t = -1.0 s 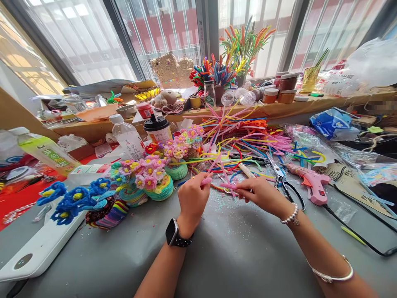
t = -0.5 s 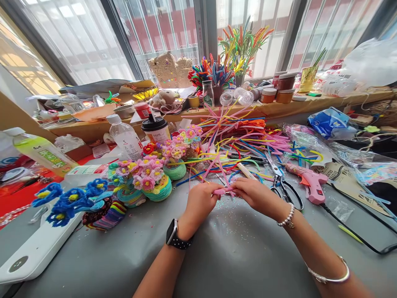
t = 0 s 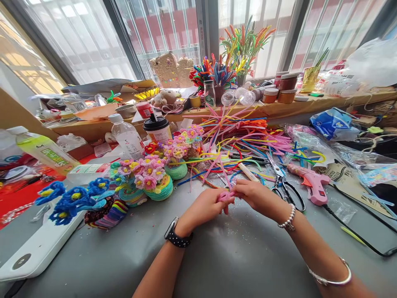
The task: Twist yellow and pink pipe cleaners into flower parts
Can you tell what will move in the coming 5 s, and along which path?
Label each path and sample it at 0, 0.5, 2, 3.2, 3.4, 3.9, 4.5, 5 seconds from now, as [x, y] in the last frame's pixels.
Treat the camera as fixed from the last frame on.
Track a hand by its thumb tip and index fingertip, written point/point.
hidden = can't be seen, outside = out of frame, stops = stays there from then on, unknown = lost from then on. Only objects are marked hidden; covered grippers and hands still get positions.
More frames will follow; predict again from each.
bundle of folded pink pipe cleaners: [226, 197] [210, 174] [221, 190] [223, 190] [219, 189] [218, 187] [216, 185] [210, 180]
short pink pipe cleaner: hidden hidden [239, 183] [243, 180] [243, 178] [245, 177] [244, 174] [238, 170]
left hand: [232, 197]/[230, 208] [216, 177]/[220, 179] [238, 196]/[237, 208] [233, 194]/[233, 205] [231, 190]/[230, 202] [231, 189]/[230, 202] [230, 186]/[231, 200] [225, 181]/[226, 186]
right hand: [235, 192]/[233, 198] [234, 194]/[236, 195] [246, 170]/[245, 174] [254, 165]/[258, 168] [258, 162]/[258, 168] [261, 161]/[260, 171] [245, 170]/[237, 171] [240, 174]/[239, 175]

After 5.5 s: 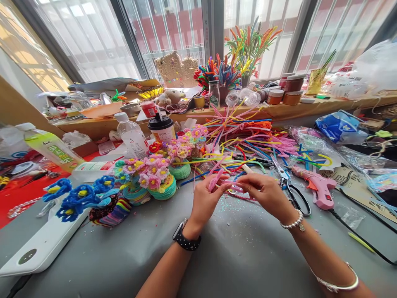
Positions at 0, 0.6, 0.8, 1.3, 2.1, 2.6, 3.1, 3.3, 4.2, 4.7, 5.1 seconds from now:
bundle of folded pink pipe cleaners: [215, 181] [212, 178] [213, 180] [218, 185] [215, 177] [237, 194] [237, 190] [233, 192] [231, 193] [235, 183] [234, 182]
short pink pipe cleaner: [231, 184] [231, 184] [231, 185] [232, 188] [242, 184] hidden hidden hidden hidden hidden hidden
left hand: [232, 184]/[229, 179] [227, 182]/[226, 184] [228, 182]/[226, 185] [232, 187]/[230, 189] [225, 175]/[232, 179] [242, 193]/[247, 201] [231, 181]/[234, 185] [239, 191]/[237, 193] [240, 191]/[239, 206] [227, 179]/[233, 183] [240, 191]/[237, 194]
right hand: [240, 185]/[236, 187] [236, 190]/[229, 182] [236, 191]/[233, 191] [245, 190]/[236, 194] [250, 178]/[242, 172] [239, 185]/[234, 183] [242, 180]/[240, 182] [238, 185]/[237, 187] [233, 191]/[231, 187] [253, 172]/[250, 172] [244, 181]/[241, 182]

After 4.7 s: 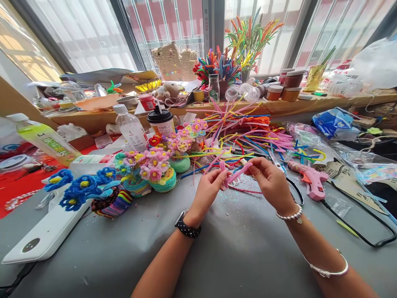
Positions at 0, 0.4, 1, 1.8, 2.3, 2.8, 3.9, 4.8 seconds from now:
bundle of folded pink pipe cleaners: [234, 175] [233, 174] [233, 181] [234, 185] [200, 161] [202, 158] [227, 173] [229, 172]
long pink pipe cleaner: hidden hidden hidden hidden [217, 159] [222, 158] [251, 166] [235, 175]
left hand: [227, 171]/[232, 176] [238, 182]/[236, 185] [238, 182]/[241, 192] [241, 189]/[243, 197] [205, 177]/[203, 166] [213, 173]/[209, 158] [235, 179]/[239, 176] [222, 179]/[221, 169]
right hand: [251, 165]/[248, 165] [243, 173]/[239, 174] [240, 176]/[233, 168] [238, 179]/[231, 176] [247, 169]/[245, 161] [246, 166]/[243, 163] [244, 166]/[242, 170] [246, 166]/[249, 171]

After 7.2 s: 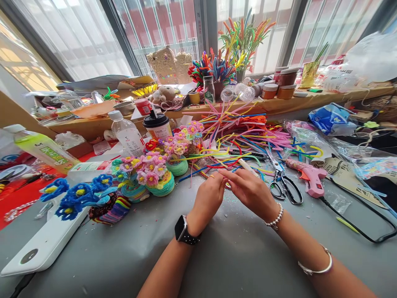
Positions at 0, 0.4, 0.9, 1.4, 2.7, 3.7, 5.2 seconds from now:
bundle of folded pink pipe cleaners: [225, 177] [227, 178] [228, 179] [229, 182] [226, 187] [229, 197] [221, 176]
long pink pipe cleaner: hidden hidden hidden hidden [251, 209] hidden [261, 204]
left hand: [225, 179]/[227, 182] [227, 181]/[227, 183] [222, 182]/[227, 181] [230, 187]/[230, 183] [228, 189]/[230, 181] [232, 188]/[226, 202] [234, 187]/[233, 179]
right hand: [232, 182]/[221, 174] [232, 182]/[225, 176] [231, 180]/[231, 183] [234, 184]/[233, 187] [232, 185]/[238, 196] [233, 199]/[233, 201] [232, 190]/[233, 198]

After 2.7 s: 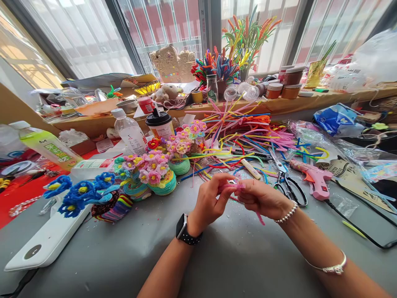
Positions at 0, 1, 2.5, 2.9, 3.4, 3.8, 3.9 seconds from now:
bundle of folded pink pipe cleaners: [230, 188] [232, 198] [224, 176] [220, 177] [218, 175] [219, 174] [221, 172]
long pink pipe cleaner: [256, 211] hidden [265, 206] hidden hidden hidden hidden
left hand: [231, 190]/[234, 182] [235, 189]/[229, 203] [237, 188]/[237, 179] [237, 185]/[234, 185] [234, 182]/[229, 185] stops
right hand: [236, 185]/[242, 197] [236, 199]/[236, 201] [236, 190]/[237, 199] [234, 190]/[235, 198] [232, 190]/[230, 192] stops

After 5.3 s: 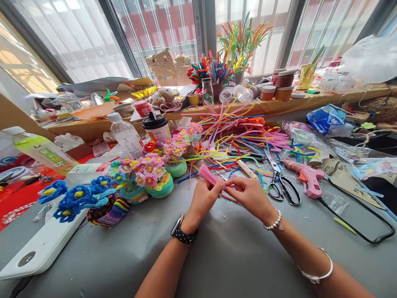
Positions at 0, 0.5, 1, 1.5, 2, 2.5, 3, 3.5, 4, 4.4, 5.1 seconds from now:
bundle of folded pink pipe cleaners: [209, 175] [214, 177] [209, 176] [205, 176] [217, 178] [210, 176] [211, 176] [209, 173] [234, 180] [240, 181] [226, 183]
long pink pipe cleaner: hidden [253, 209] [253, 210] [252, 211] [252, 212] [248, 210] [247, 213] [228, 220] [209, 227] [204, 220] [195, 165]
left hand: [224, 179]/[222, 193] [232, 189]/[229, 189] [225, 180]/[223, 183] [222, 177]/[218, 181] [229, 194]/[231, 184] [227, 185]/[224, 189] [227, 184]/[226, 188] [221, 177]/[222, 181] [235, 188]/[230, 206] [237, 192]/[237, 208] [224, 177]/[232, 174]
right hand: [224, 187]/[223, 190] [229, 193]/[229, 199] [223, 188]/[221, 191] [223, 186]/[221, 187] [229, 198]/[230, 211] [225, 191]/[224, 202] [227, 192]/[224, 202] [221, 188]/[221, 197] [228, 178]/[223, 186] [228, 179]/[235, 189] [228, 178]/[223, 181]

